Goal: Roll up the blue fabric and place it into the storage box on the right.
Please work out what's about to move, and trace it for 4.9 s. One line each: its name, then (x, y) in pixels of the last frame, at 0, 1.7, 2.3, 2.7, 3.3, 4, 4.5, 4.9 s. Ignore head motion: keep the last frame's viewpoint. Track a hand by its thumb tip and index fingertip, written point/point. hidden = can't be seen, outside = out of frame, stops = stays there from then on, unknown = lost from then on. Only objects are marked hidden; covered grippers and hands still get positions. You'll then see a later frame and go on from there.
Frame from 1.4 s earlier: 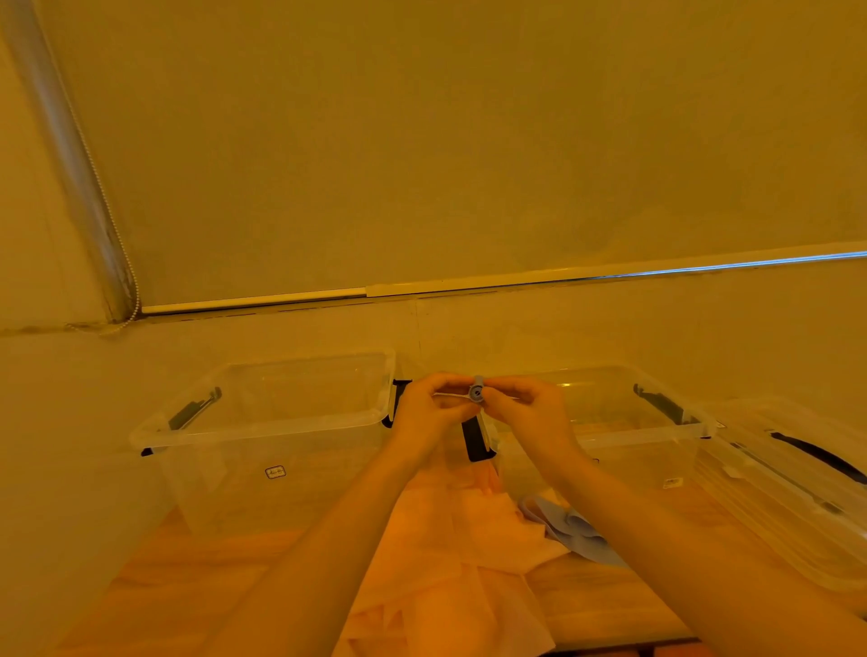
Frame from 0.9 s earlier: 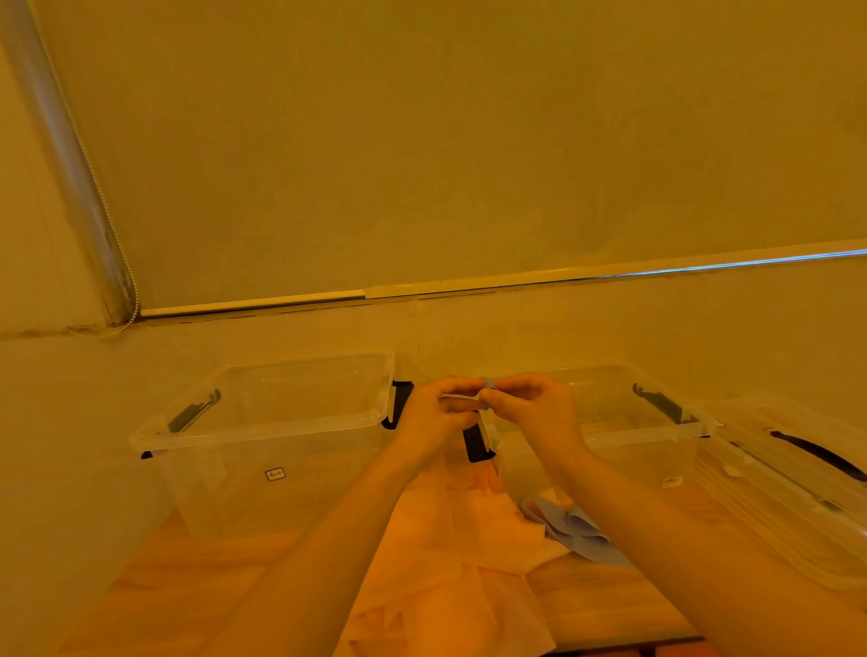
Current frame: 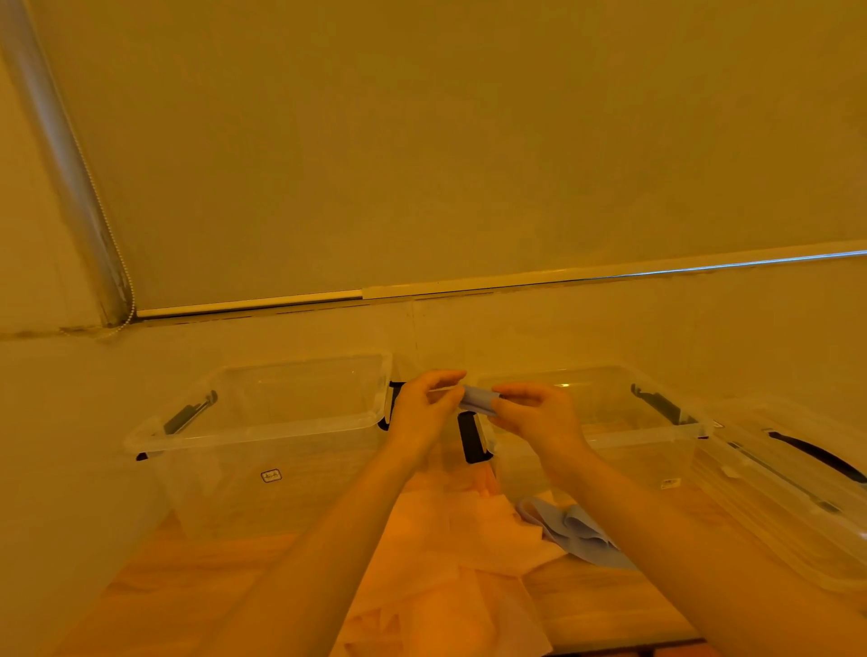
blue fabric roll: (478, 398) (534, 418) stops
left hand: (459, 386)/(463, 369) (515, 413)/(515, 414) (517, 418)/(511, 417) (518, 417)/(518, 416) (519, 415)/(519, 410) (529, 391)/(518, 386) (539, 404)/(528, 390) (523, 520)/(520, 498)
right hand: (490, 400)/(494, 386) (543, 414)/(544, 411) (547, 420)/(550, 418) (546, 424)/(547, 421) (545, 423)/(546, 419) (545, 383)/(554, 379) (580, 391)/(586, 385) (569, 520)/(574, 504)

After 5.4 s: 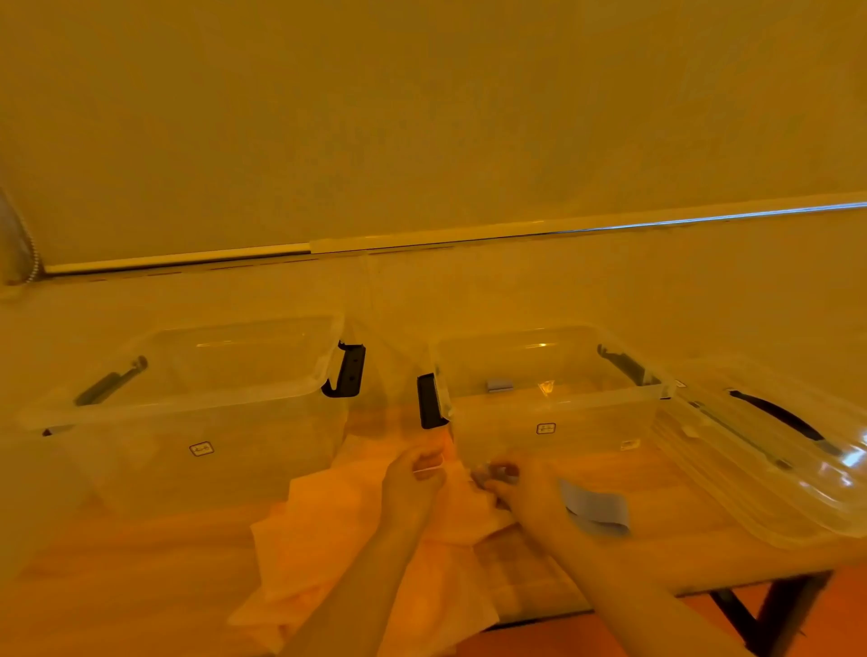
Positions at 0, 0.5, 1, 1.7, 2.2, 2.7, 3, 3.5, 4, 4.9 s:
blue fabric strip: (576, 501) (508, 476) (502, 448) (432, 445) (420, 424) (417, 467) (416, 465) (414, 462) (405, 458) (406, 461)
left hand: (438, 473)/(439, 446) (474, 463)/(458, 431) (459, 365)/(459, 356) (423, 316)/(423, 309) (415, 281)/(418, 275) (407, 329)/(402, 331) (404, 330)/(401, 328) (397, 326)/(402, 322) (397, 331)/(403, 328) (398, 338)/(403, 333)
right hand: (484, 477)/(488, 468) (505, 457)/(503, 449) (495, 377)/(495, 364) (452, 315)/(450, 309) (433, 287)/(434, 278) (427, 334)/(429, 331) (433, 332)/(433, 327) (429, 330)/(425, 322) (430, 335)/(423, 325) (424, 341)/(418, 330)

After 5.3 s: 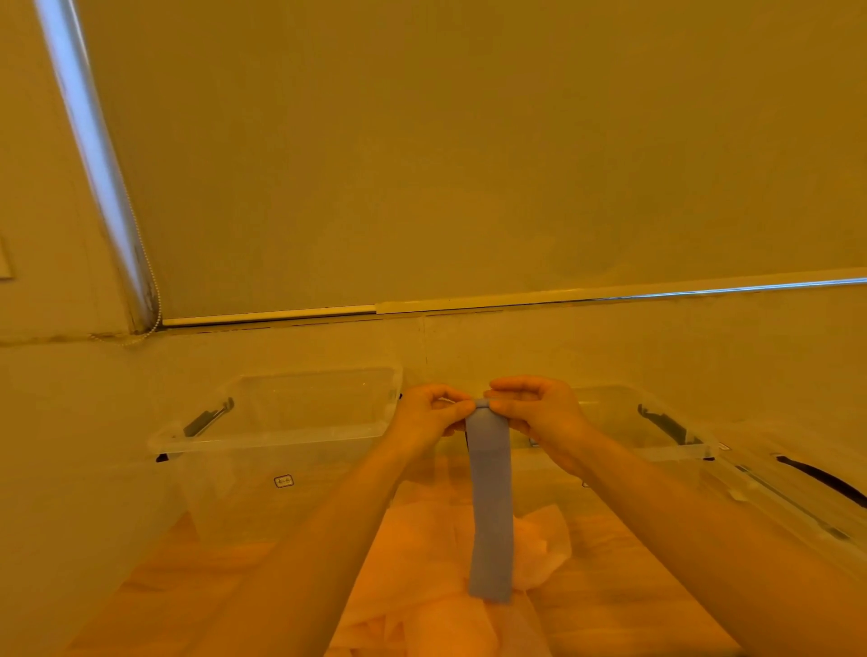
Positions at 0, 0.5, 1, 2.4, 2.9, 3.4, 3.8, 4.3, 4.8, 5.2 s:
blue fabric strip: (492, 499) (493, 496) (494, 495) (483, 483) (479, 472) (480, 470) (493, 476) (494, 464) (488, 460) (491, 453)
right hand: (489, 401)/(490, 384) (490, 401)/(489, 393) (494, 408)/(492, 392) (493, 411)/(488, 410) (495, 410)/(491, 408) (496, 415)/(496, 404) (497, 417)/(495, 404) (498, 409)/(497, 402) stops

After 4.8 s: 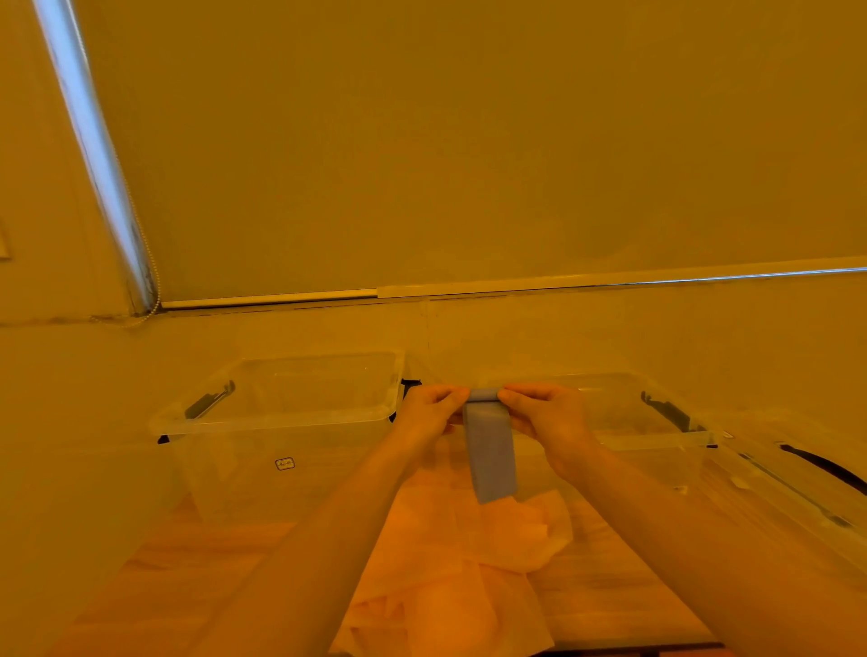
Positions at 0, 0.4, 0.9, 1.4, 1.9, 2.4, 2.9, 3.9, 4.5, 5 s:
blue fabric strip: (490, 444) (493, 437) (477, 438) (483, 436) (482, 435) (475, 432) (476, 428) (480, 417) (488, 416) (537, 403)
left hand: (464, 386)/(473, 390) (464, 396)/(470, 384) (461, 391)/(471, 400) (459, 389)/(468, 390) (460, 397)/(465, 388) (460, 395)/(465, 394) (459, 397)/(463, 406) (461, 405)/(469, 402) (470, 407)/(474, 406) (516, 404)/(515, 398)
right hand: (498, 394)/(500, 387) (497, 393)/(497, 389) (494, 401)/(496, 384) (493, 402)/(490, 395) (489, 403)/(486, 398) (484, 398)/(479, 404) (487, 414)/(485, 398) (492, 406)/(491, 400) (497, 408)/(497, 400) (546, 402)/(550, 394)

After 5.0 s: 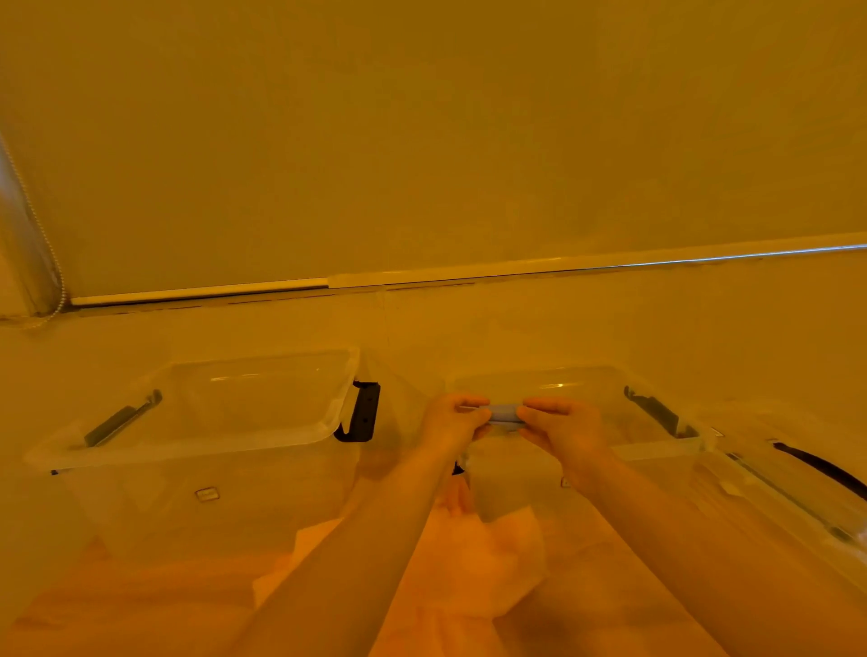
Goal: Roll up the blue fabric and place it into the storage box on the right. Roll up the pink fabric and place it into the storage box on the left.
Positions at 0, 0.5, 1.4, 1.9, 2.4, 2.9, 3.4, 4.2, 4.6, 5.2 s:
blue fabric strip: (505, 413) (545, 396) (554, 422) stops
left hand: (483, 414)/(482, 406) (532, 403)/(533, 394) (534, 421)/(535, 422) (533, 420)/(536, 412) (537, 422)/(541, 413) (546, 414)/(541, 409) (537, 402)/(536, 395) (522, 388)/(518, 373) (439, 461)/(438, 437) (309, 575)/(306, 542)
right hand: (516, 411)/(522, 401) (555, 396)/(561, 389) (560, 417)/(563, 414) (560, 423)/(563, 419) (559, 418)/(567, 420) (556, 417)/(566, 419) (556, 407)/(566, 405) (546, 391)/(555, 372) (493, 460)/(501, 435) (404, 556)/(414, 528)

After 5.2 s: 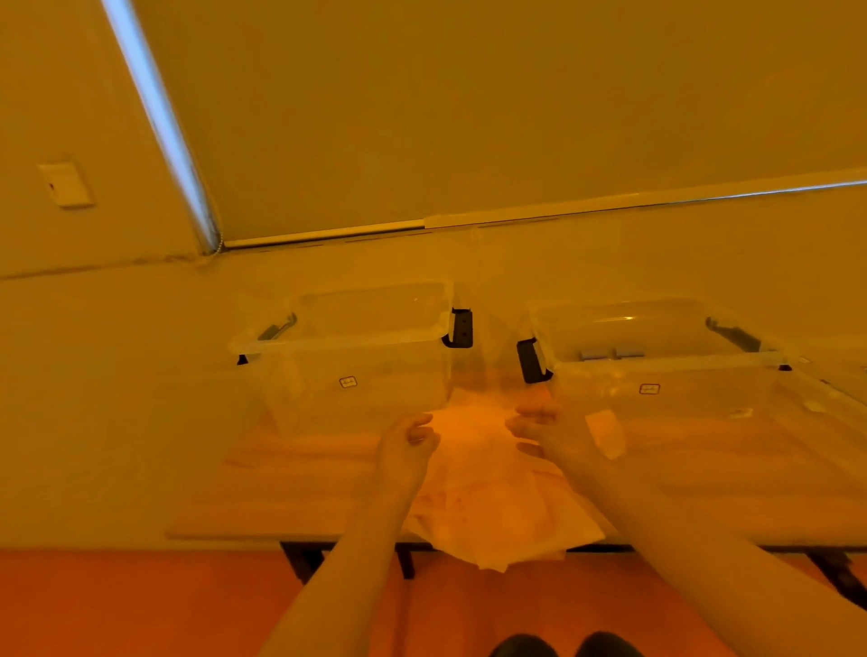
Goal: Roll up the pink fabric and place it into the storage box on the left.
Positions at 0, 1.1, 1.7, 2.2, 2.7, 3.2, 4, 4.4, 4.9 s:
pink fabric: (494, 481) (490, 491) (476, 454) (478, 433) (459, 380) (459, 291) (435, 384) (435, 386) (439, 400)
left hand: (435, 431)/(429, 412) (417, 430)/(406, 411) (402, 370)/(391, 355) (415, 350)/(414, 331) (383, 215)/(384, 200) (352, 48)/(347, 32) (378, 238)/(378, 224) (380, 271)/(381, 260) (376, 301)/(380, 297)
right hand: (507, 423)/(514, 407) (494, 426)/(500, 407) (499, 377)/(496, 365) (508, 342)/(509, 327) (500, 205)/(493, 194) (485, 4)/outside (451, 230)/(450, 213) (451, 264)/(452, 251) (467, 291)/(465, 284)

